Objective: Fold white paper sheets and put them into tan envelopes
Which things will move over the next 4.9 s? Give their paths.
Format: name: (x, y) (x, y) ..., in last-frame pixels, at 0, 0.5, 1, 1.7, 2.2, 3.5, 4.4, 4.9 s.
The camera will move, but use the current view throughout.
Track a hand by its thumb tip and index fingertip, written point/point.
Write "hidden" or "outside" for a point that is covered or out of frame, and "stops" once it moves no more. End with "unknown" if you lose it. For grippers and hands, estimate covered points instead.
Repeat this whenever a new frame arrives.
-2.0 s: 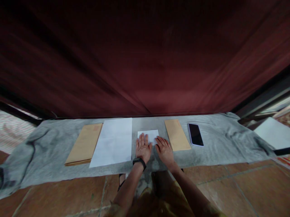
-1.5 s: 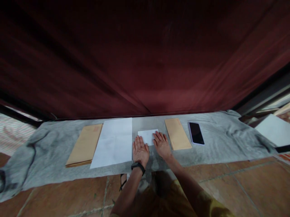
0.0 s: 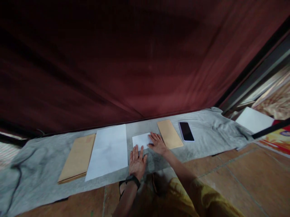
left hand: (145, 156)/(142, 147) (144, 157)/(142, 148) (151, 154)/(148, 146) (152, 155)/(151, 147) (149, 151)/(146, 141) (137, 147)/(138, 148) (141, 151)/(141, 146) (148, 158)/(143, 150)
right hand: (149, 146)/(149, 136) (147, 146)/(148, 136) (151, 143)/(149, 136) (151, 136)/(147, 133) (152, 133)/(152, 134) (153, 136)/(153, 136) (147, 155)/(143, 149) (150, 155)/(146, 149)

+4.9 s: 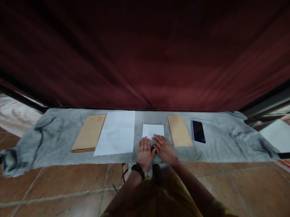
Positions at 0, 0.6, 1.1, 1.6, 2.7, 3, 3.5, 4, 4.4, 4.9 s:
left hand: (154, 148)/(149, 140) (154, 149)/(149, 139) (152, 150)/(149, 139) (153, 149)/(149, 140) (153, 136)/(150, 128) (152, 137)/(148, 129) (151, 138)/(145, 129) stops
right hand: (156, 147)/(152, 139) (157, 144)/(154, 138) (146, 139)/(143, 136) (144, 132)/(142, 128) (157, 143)/(154, 136) (159, 141)/(158, 134) (156, 136)/(155, 130) (156, 134)/(157, 127) (161, 135)/(161, 128) (162, 138)/(163, 130)

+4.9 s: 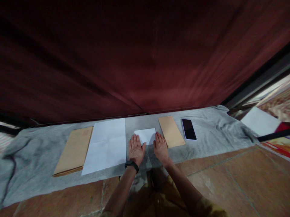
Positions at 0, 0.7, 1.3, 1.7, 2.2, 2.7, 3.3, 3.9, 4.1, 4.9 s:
left hand: (144, 143)/(137, 136) (144, 143)/(137, 136) (148, 147)/(143, 138) (148, 148)/(144, 138) (147, 150)/(144, 140) (146, 160)/(143, 149) (146, 161)/(141, 150) (153, 161)/(149, 149) (152, 161)/(149, 150) (147, 156)/(145, 146)
right hand: (155, 141)/(155, 134) (157, 137)/(155, 133) (160, 140)/(157, 137) (153, 143)/(151, 137) (151, 143)/(151, 135) (147, 147)/(151, 135) (153, 145)/(152, 136) (159, 146)/(153, 137) (160, 147)/(154, 137) (155, 157)/(152, 148)

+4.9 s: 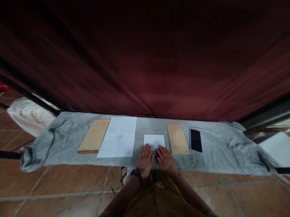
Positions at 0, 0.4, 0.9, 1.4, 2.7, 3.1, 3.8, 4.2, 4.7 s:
tan envelope: (95, 135) (95, 135) (95, 135) (95, 135) (92, 135) (94, 136) (120, 144) stops
left hand: (151, 156)/(151, 146) (152, 147)/(149, 139) (153, 147)/(149, 138) (150, 152)/(148, 143) (85, 141)/(79, 145) (96, 147)/(95, 146) (136, 155)/(138, 158) (135, 150)/(131, 133) (130, 154)/(134, 137)
right hand: (159, 159)/(157, 150) (159, 157)/(156, 150) (158, 146)/(157, 139) (154, 149)/(158, 139) stops

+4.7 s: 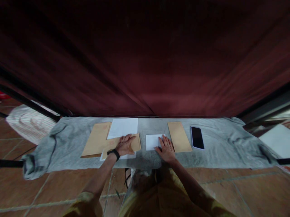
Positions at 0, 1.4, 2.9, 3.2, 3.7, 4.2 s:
left hand: (133, 155)/(135, 138) (158, 163)/(154, 151) (157, 162)/(154, 150) (155, 163)/(151, 150) (157, 155)/(155, 145) (157, 157)/(155, 146)
right hand: (157, 148)/(160, 138) (154, 151)/(150, 146) (160, 157)/(158, 148) (164, 158)/(164, 148) (165, 158)/(164, 149) (160, 147)/(159, 139)

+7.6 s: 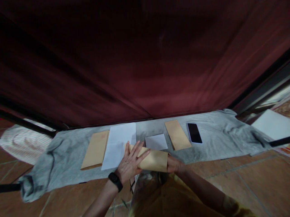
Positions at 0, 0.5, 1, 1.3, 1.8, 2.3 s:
tan envelope: (147, 159) (154, 163) (136, 157) (128, 157) (124, 157) (125, 157)
left hand: (144, 170)/(150, 151) (150, 174)/(160, 158) (136, 166)/(142, 148) (127, 165)/(130, 146) (125, 165)/(125, 146) (126, 164)/(124, 147)

